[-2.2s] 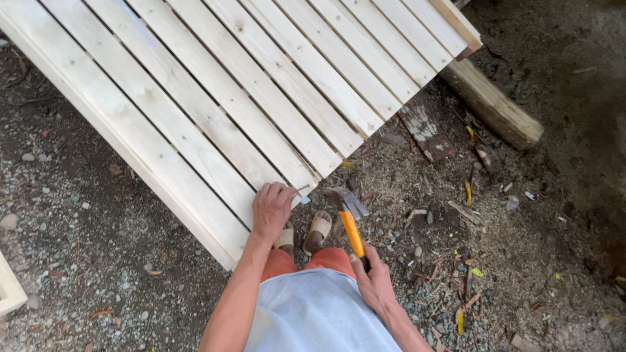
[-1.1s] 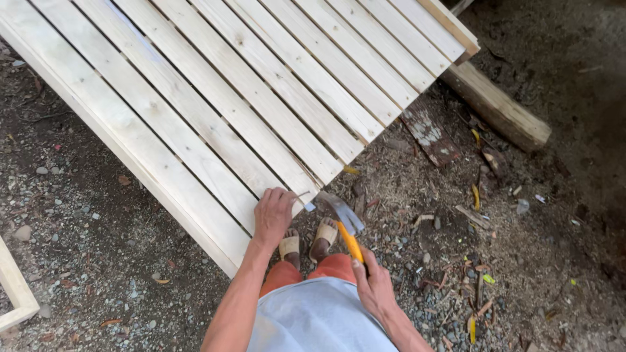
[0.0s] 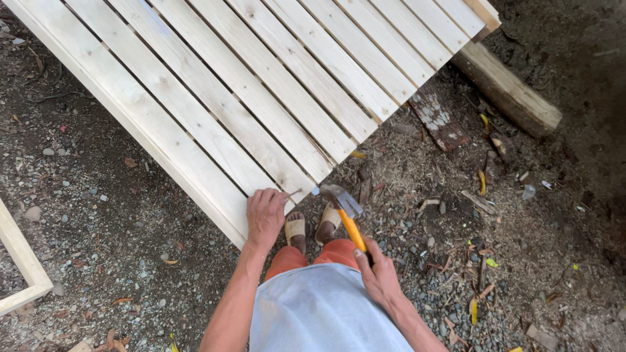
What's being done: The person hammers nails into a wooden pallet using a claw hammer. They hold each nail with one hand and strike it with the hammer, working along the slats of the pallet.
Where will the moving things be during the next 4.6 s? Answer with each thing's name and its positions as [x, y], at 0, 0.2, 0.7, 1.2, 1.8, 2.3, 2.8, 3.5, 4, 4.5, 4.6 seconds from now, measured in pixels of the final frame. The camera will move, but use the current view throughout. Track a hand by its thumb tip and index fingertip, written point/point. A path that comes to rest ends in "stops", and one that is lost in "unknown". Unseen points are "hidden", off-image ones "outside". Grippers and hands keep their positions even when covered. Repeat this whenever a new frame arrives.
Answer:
claw hammer with yellow and black handle: [352, 230] [354, 235] [349, 229] [349, 235] [345, 275] [341, 245] [352, 250] [346, 266] [340, 271] [350, 286] [332, 268]
long metal nail: [293, 194] [293, 195] [289, 197] [267, 220] [265, 222] [263, 232] [268, 248] stops
left hand: [284, 202]/[286, 195] [284, 201]/[286, 195] [281, 207]/[283, 202] [257, 229]/[259, 224] [256, 229]/[258, 226] [252, 237]/[255, 233] [252, 250]/[260, 248] [264, 245]/[265, 249] stops
right hand: [357, 251]/[360, 235] [359, 255]/[362, 234] [356, 249]/[358, 234] [357, 259]/[360, 244] [346, 288]/[340, 279] [351, 269]/[354, 252] [364, 271]/[364, 253] [358, 284]/[356, 265] [351, 289]/[349, 269] [350, 297]/[344, 283] [353, 287]/[348, 268]

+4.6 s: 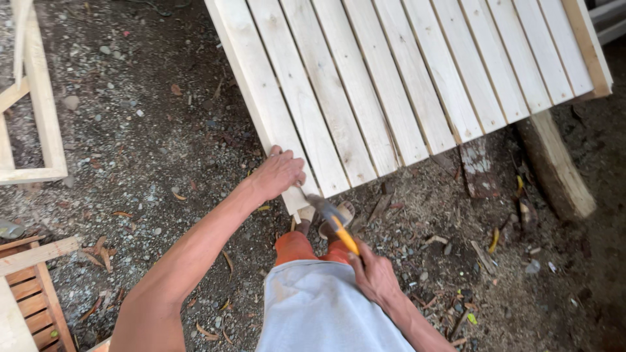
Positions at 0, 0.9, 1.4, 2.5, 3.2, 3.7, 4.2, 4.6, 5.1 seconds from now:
claw hammer with yellow and black handle: [343, 235] [359, 228] [321, 253] [291, 232] [298, 247] [282, 260] [273, 146] [270, 114] [259, 111]
long metal nail: [300, 189] [244, 118] [305, 177] [312, 175] [315, 178] [302, 84] [305, 61] stops
left hand: [297, 181]/[296, 185] [233, 120]/[232, 116] [299, 168]/[299, 168] [308, 169]/[309, 170] [311, 169]/[312, 170] [297, 76]/[301, 75] [301, 54]/[302, 51] stops
right hand: [356, 261]/[358, 243] [355, 255]/[361, 246] [298, 267]/[307, 262] [278, 243]/[294, 241] [282, 258]/[296, 255] [269, 245]/[291, 244] [248, 150]/[265, 156] [244, 118]/[264, 126] [241, 110]/[266, 111]

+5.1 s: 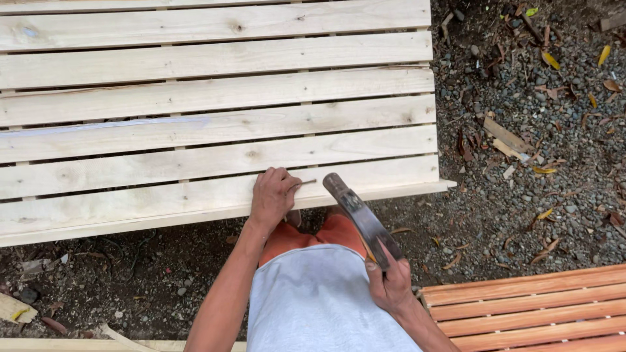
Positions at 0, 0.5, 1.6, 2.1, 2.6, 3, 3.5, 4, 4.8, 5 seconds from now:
claw hammer with yellow and black handle: [371, 244] [369, 223] [344, 192] [371, 184] [362, 171] [354, 168] [375, 156] [369, 148] [363, 146] [371, 159]
long metal nail: [306, 183] [302, 172] [300, 158] [300, 133] [304, 136] [303, 135] [300, 119] [304, 108] [304, 107] [302, 138]
left hand: [297, 188]/[298, 186] [292, 175]/[291, 172] [291, 161]/[292, 159] [294, 141]/[294, 139] [295, 140]/[296, 137] [296, 142]/[297, 138] [291, 126]/[292, 122] [295, 114]/[296, 111] [294, 115]/[296, 114] [292, 144]/[294, 141]
right hand: [369, 260]/[371, 239] [372, 243]/[380, 222] [351, 219]/[355, 200] [375, 215]/[379, 199] [371, 195]/[372, 177] [364, 189]/[363, 170] [381, 183]/[383, 172] [376, 174]/[379, 162] [373, 171]/[375, 158] [380, 184]/[382, 169]

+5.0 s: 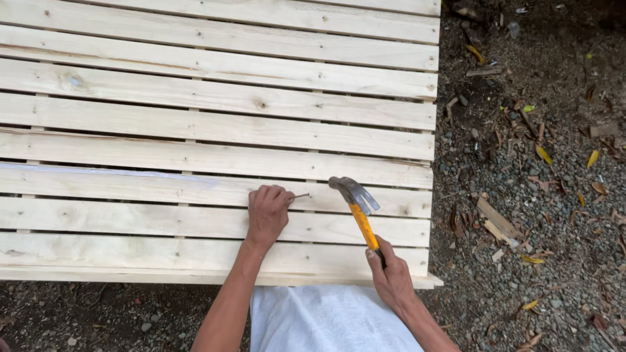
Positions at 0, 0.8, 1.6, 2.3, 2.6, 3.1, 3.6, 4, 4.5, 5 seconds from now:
claw hammer with yellow and black handle: [364, 225] [361, 252] [419, 297] [340, 279] [351, 294] [326, 270] [353, 291] [336, 299] [329, 299] [366, 250]
long metal nail: [299, 197] [301, 205] [301, 225] [297, 223] [297, 223] [296, 220] [295, 244] [294, 244] [292, 248] [294, 188]
left hand: [289, 200]/[291, 199] [291, 208]/[295, 206] [290, 230]/[292, 229] [287, 228]/[288, 226] [286, 228]/[288, 225] [286, 227]/[288, 226] [284, 246]/[287, 244] [284, 244]/[288, 243] [283, 241]/[286, 240] [283, 198]/[284, 196]
right hand: [370, 253]/[374, 235] [366, 276]/[371, 255] [400, 326]/[406, 311] [339, 319]/[350, 298] [346, 331]/[359, 304] [326, 305]/[337, 278] [348, 330]/[362, 305] [335, 336]/[349, 311] [329, 327]/[339, 306] [358, 294]/[359, 283]

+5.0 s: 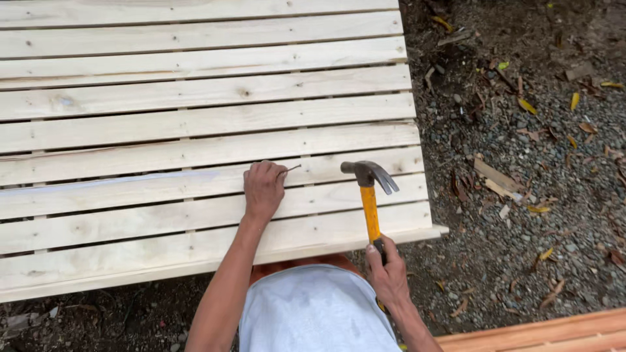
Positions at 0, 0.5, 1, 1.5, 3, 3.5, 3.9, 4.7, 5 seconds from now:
claw hammer with yellow and black handle: [371, 212] [358, 186] [359, 186] [366, 184] [360, 166] [361, 130] [340, 129] [362, 146] [357, 113]
long metal nail: [291, 169] [300, 154] [300, 155] [298, 133] [300, 102] [299, 99] [301, 102] [300, 78] [300, 79]
left hand: [284, 181]/[284, 178] [291, 158]/[292, 155] [291, 159]/[293, 158] [291, 143]/[291, 139] [292, 106]/[292, 105] [290, 108]/[291, 106] [291, 105]/[293, 105] [292, 84]/[292, 82] [292, 84]/[293, 82]
right hand: [372, 253]/[371, 244] [369, 213]/[370, 202] [363, 200]/[365, 182] [377, 212]/[379, 200] [367, 188]/[367, 183] [368, 158]/[369, 145] [351, 153]/[353, 147] [365, 172]/[368, 168] [363, 143]/[365, 132]

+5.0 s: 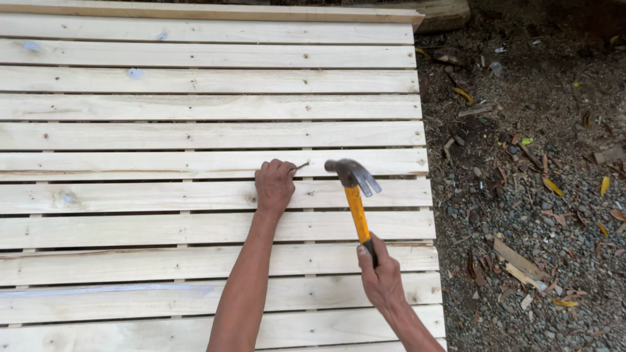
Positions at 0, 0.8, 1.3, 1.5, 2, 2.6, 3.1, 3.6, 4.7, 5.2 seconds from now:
claw hammer with yellow and black handle: [357, 212] [351, 219] [346, 220] [343, 190] [341, 167] [350, 182] [355, 139] [344, 158] [354, 114] [343, 138]
long metal nail: [300, 166] [296, 152] [296, 145] [296, 145] [297, 141] [299, 116] [296, 118] [294, 115] [292, 102] [292, 92]
left hand: [292, 171]/[293, 169] [289, 158]/[289, 154] [288, 149]/[289, 146] [289, 149]/[291, 146] [288, 148]/[290, 147] [290, 124]/[292, 121] [288, 123]/[290, 121] [287, 118]/[286, 117] [284, 108]/[284, 107] [285, 101]/[284, 100]
right hand: [362, 248]/[365, 233] [354, 245]/[352, 239] [347, 246]/[348, 239] [348, 223]/[353, 209] [343, 196]/[347, 199] [351, 211]/[348, 215] [354, 176]/[359, 163] [340, 184]/[338, 189] [352, 156]/[353, 140] [341, 161]/[337, 169]

